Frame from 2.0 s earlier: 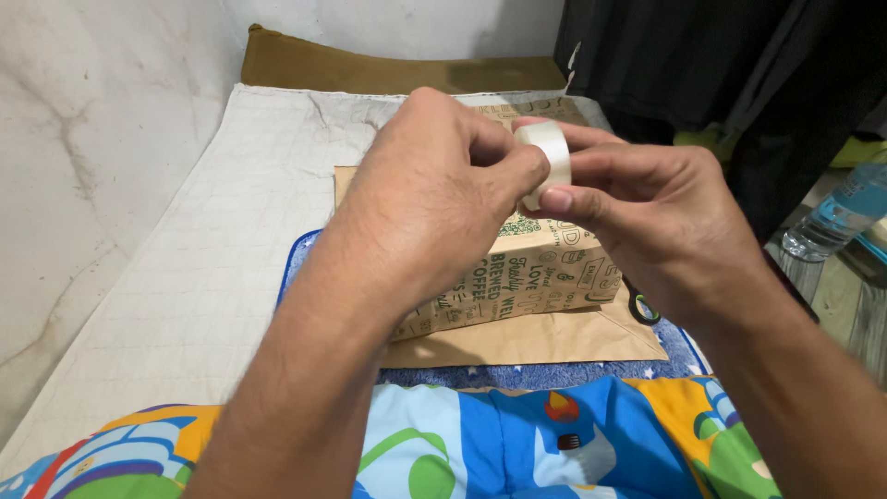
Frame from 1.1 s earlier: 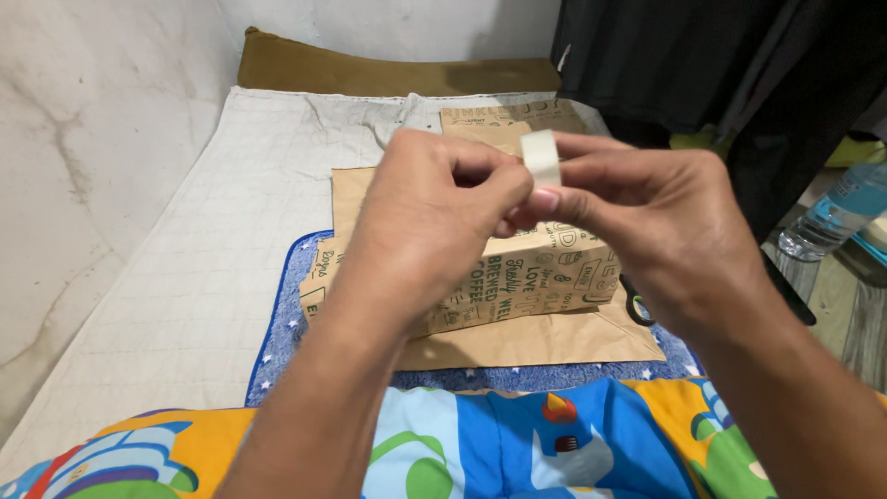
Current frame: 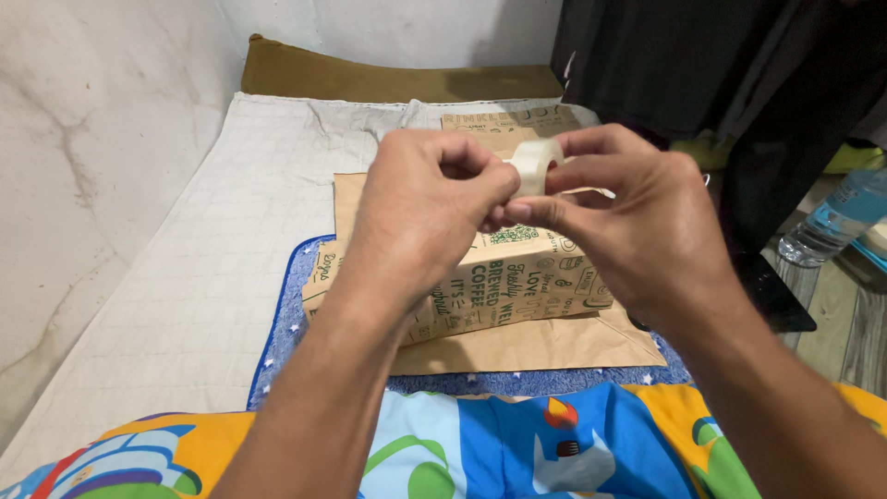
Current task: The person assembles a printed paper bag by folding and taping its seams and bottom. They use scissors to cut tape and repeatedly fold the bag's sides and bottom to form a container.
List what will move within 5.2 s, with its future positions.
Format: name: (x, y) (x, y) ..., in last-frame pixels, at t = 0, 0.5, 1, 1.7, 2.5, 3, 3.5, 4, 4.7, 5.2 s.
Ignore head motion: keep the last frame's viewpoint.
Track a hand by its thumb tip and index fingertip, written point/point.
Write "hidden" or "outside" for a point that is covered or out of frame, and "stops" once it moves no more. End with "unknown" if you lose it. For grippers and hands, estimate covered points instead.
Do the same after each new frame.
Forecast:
roll of clear tape: (536, 166) (540, 161) (538, 166) (538, 176) (531, 155) (568, 136) (583, 163) (562, 175) (506, 217) (465, 228)
black and green scissors: (638, 320) (638, 320) (638, 320) (638, 320) (638, 320) (638, 320) (638, 320) (638, 320) (638, 320) (644, 284)
left hand: (510, 174)/(511, 190) (501, 176)/(499, 185) (499, 173)/(506, 191) (489, 144)/(502, 162) (509, 166)/(481, 177) (460, 140)/(468, 153) (446, 221)/(469, 227) (505, 195)/(521, 158) (507, 182)/(506, 183) (462, 187)/(458, 195)
right hand: (522, 209)/(527, 185) (518, 207)/(528, 175) (519, 216)/(531, 193) (532, 188)/(530, 196) (525, 194)/(528, 185) (582, 137)/(570, 147) (617, 136)/(578, 166) (580, 130)/(554, 169) (661, 236)/(656, 245) (652, 310)/(651, 283)

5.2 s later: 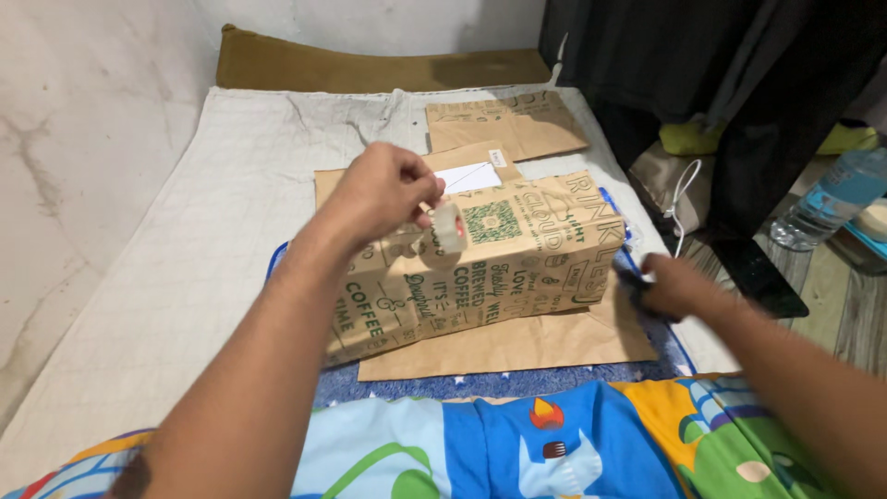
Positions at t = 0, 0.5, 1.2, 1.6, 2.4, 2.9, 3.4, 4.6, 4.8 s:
roll of clear tape: (446, 229) (434, 235) (435, 239) (437, 239) (440, 240) (443, 241) (446, 242) (445, 235) (477, 231)
black and green scissors: (632, 284) (627, 216) (489, 222) (493, 217) (498, 207) (522, 212) (508, 209) (610, 311) (618, 314)
left hand: (441, 186)/(438, 194) (435, 239)/(425, 208) (438, 235)/(426, 208) (439, 236)/(428, 210) (444, 233)/(432, 190) (443, 236)/(432, 202) (446, 244)/(427, 215) (454, 242)/(434, 193) (492, 244)/(462, 189)
right hand: (645, 302)/(644, 273) (652, 220)/(629, 187) (545, 216)/(525, 189) (538, 228)/(518, 188) (547, 221)/(497, 174) (552, 245)/(527, 196) (533, 233)/(504, 194) (615, 307)/(627, 308) (577, 242)/(568, 230)

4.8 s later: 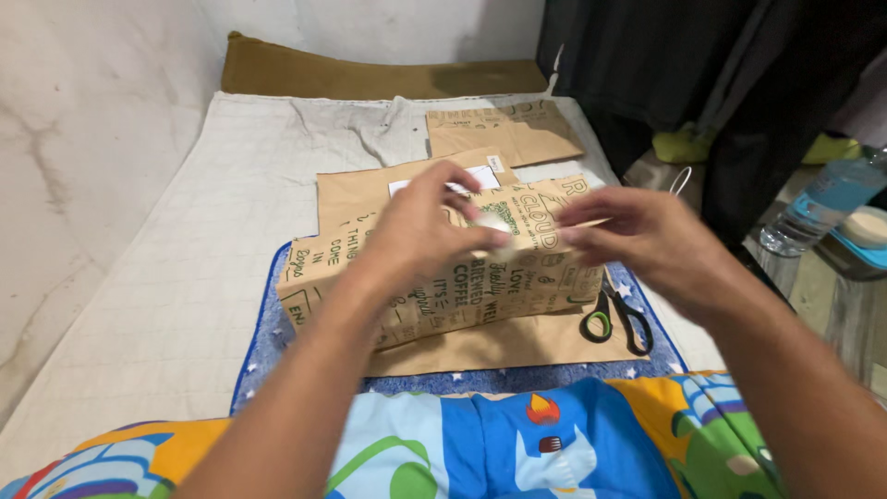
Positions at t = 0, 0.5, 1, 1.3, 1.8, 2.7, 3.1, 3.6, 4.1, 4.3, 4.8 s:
roll of clear tape: (491, 233) (595, 233) (689, 196) (728, 200) (687, 242) (666, 182) (650, 135) (562, 161) (558, 141) (557, 147) (538, 169)
left hand: (505, 246)/(477, 192) (535, 221)/(518, 198) (620, 223)/(583, 196) (633, 279)/(609, 254) (624, 271)/(604, 252) (534, 269)/(533, 261) (604, 136)/(561, 118) (544, 148)/(536, 132) (526, 135)/(513, 122) (523, 144)/(516, 140) (507, 161)/(504, 178)
right hand: (586, 247)/(577, 236) (617, 224)/(583, 224) (650, 214)/(660, 196) (681, 213)/(690, 204) (653, 258)/(668, 236) (659, 292)/(688, 299) (645, 165)/(639, 143) (559, 182)/(560, 167) (550, 184)/(553, 154) (543, 189)/(550, 156) (525, 212)/(532, 185)

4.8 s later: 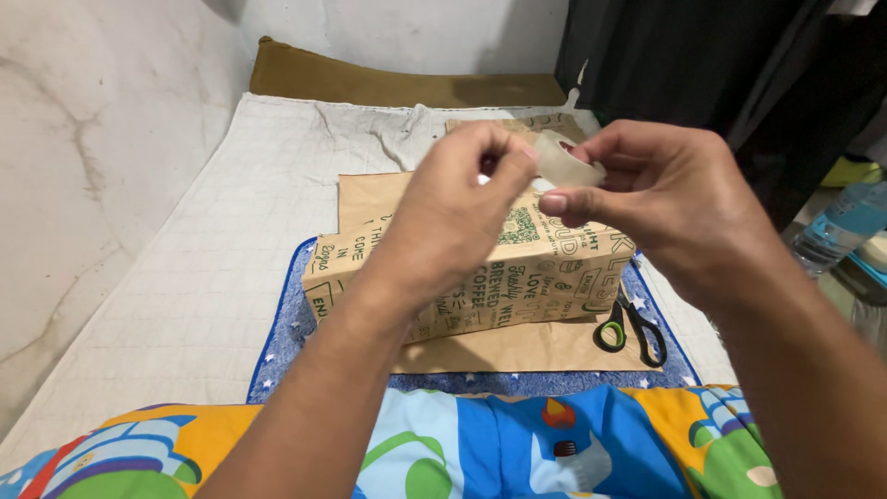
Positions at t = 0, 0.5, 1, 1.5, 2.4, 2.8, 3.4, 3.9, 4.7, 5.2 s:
roll of clear tape: (565, 159) (554, 165) (549, 208) (508, 273) (475, 236) (475, 237) (473, 241) (472, 239) (492, 299) (505, 336)
black and green scissors: (626, 319) (626, 319) (626, 319) (626, 319) (748, 294) (579, 197) (543, 203) (606, 174) (578, 331) (578, 331)
brown paper bag with green print: (482, 284) (482, 284) (482, 284) (482, 284) (482, 284) (482, 284) (482, 284) (482, 284) (482, 284) (513, 160)
left hand: (538, 150)/(531, 168) (517, 140)/(513, 145) (491, 148)/(484, 157) (503, 236)/(484, 176) (477, 217)/(464, 163) (482, 225)/(475, 169) (479, 226)/(477, 171) (476, 228)/(475, 150) (495, 366)/(567, 333) (430, 90)/(419, 37)
right hand: (552, 200)/(558, 176) (539, 203)/(540, 190) (525, 180)/(534, 210) (591, 270)/(564, 272) (736, 303)/(732, 287) (592, 257)/(586, 198) (548, 256)/(533, 202) (627, 222)/(602, 176) (611, 290)/(599, 280) (502, 201)/(497, 196)

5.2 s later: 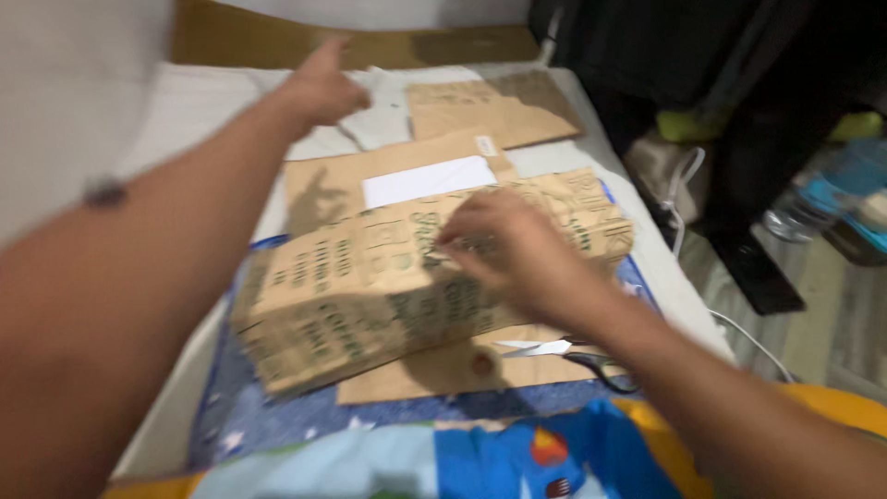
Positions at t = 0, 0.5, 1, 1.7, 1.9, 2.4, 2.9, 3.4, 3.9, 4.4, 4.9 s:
brown paper bag with green print: (423, 284) (400, 277) (419, 265) (408, 309) (398, 318) (412, 318) (413, 317) (412, 316) (412, 307) stops
strip of clear tape: hidden hidden (392, 57) (377, 75) (372, 82) (358, 99) (395, 103) hidden hidden hidden hidden
left hand: (363, 105)/(344, 42) (338, 156)/(329, 105) (385, 129)/(392, 61) (372, 175)/(401, 95) (333, 166)/(362, 83) (341, 194)/(368, 113) (372, 210)/(405, 124) (370, 258)/(380, 187) (233, 236)/(230, 264) (249, 253)/(243, 258) (264, 245)/(236, 202)
right hand: (447, 257)/(441, 250) (396, 277)/(387, 266) (429, 259)/(423, 253) (418, 285)/(412, 274) (411, 302)/(405, 287) (432, 291)/(425, 279) (433, 295)/(424, 279) (425, 295)/(432, 222) (430, 288)/(443, 249) (431, 285)/(444, 239) (434, 289)/(457, 245)

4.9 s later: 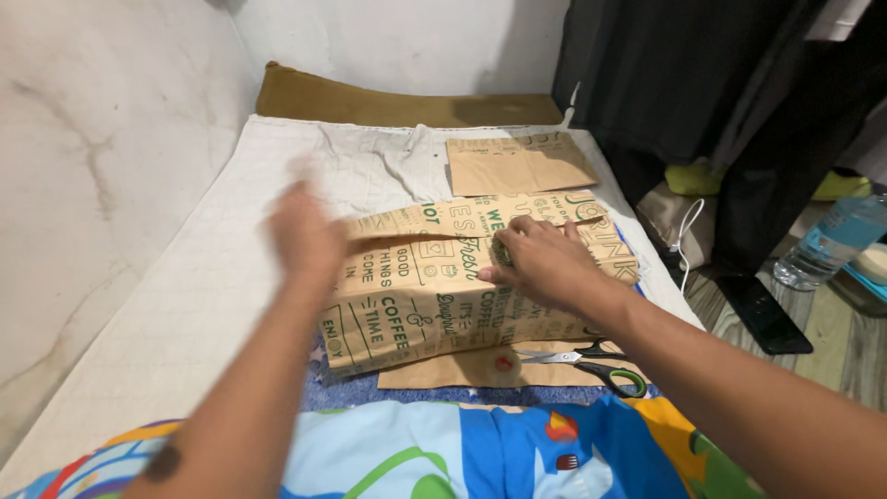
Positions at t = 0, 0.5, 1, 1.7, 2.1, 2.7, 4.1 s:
strip of clear tape: hidden hidden hidden (480, 200) (481, 200) (475, 203) (480, 223)
left hand: (336, 230)/(317, 192) (485, 253)/(447, 193) (465, 179)/(465, 184) (469, 196)/(469, 196) (472, 195)/(474, 196) (464, 194)/(467, 197) (463, 226)/(453, 224)
right hand: (480, 274)/(499, 239) (506, 299)/(492, 226) (499, 286)/(493, 243) (501, 202)/(472, 195) (494, 204)/(471, 199) (486, 196)/(478, 198) (489, 228)/(502, 225)

